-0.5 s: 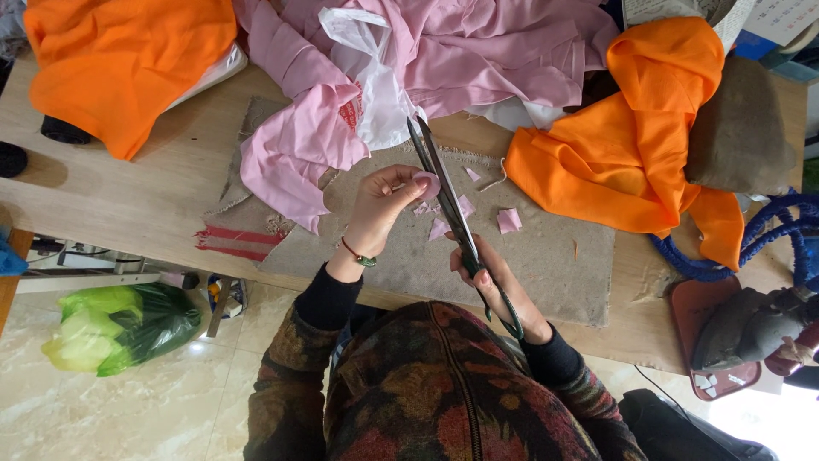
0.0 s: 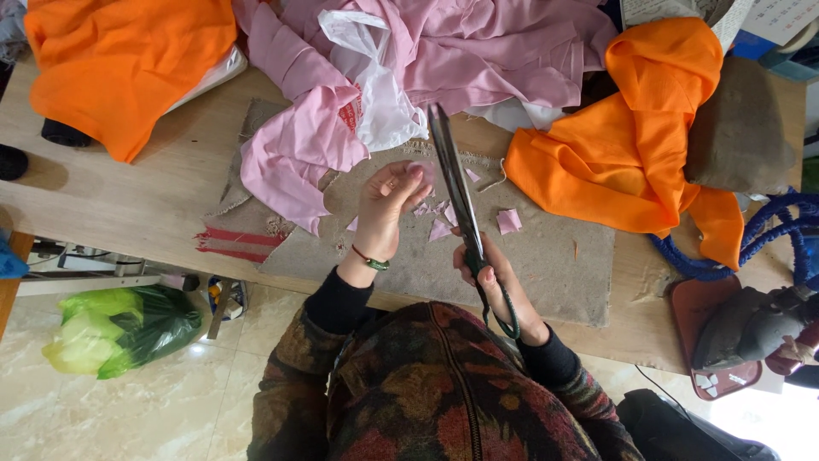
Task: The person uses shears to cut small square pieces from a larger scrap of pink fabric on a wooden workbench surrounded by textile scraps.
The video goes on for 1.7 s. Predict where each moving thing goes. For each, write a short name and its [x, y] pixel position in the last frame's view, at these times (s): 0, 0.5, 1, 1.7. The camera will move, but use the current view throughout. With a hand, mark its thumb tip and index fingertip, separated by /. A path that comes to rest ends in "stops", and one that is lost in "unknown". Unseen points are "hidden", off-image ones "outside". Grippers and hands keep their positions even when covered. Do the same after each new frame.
large dark tailor's shears: [470, 228] [468, 223] [453, 227] [454, 223]
small rounded pink fabric piece: [421, 177] [417, 167] [421, 160] [426, 159]
right hand: [488, 271]/[452, 234] [464, 271]/[458, 223] [449, 279]/[448, 224] [455, 270]/[444, 227]

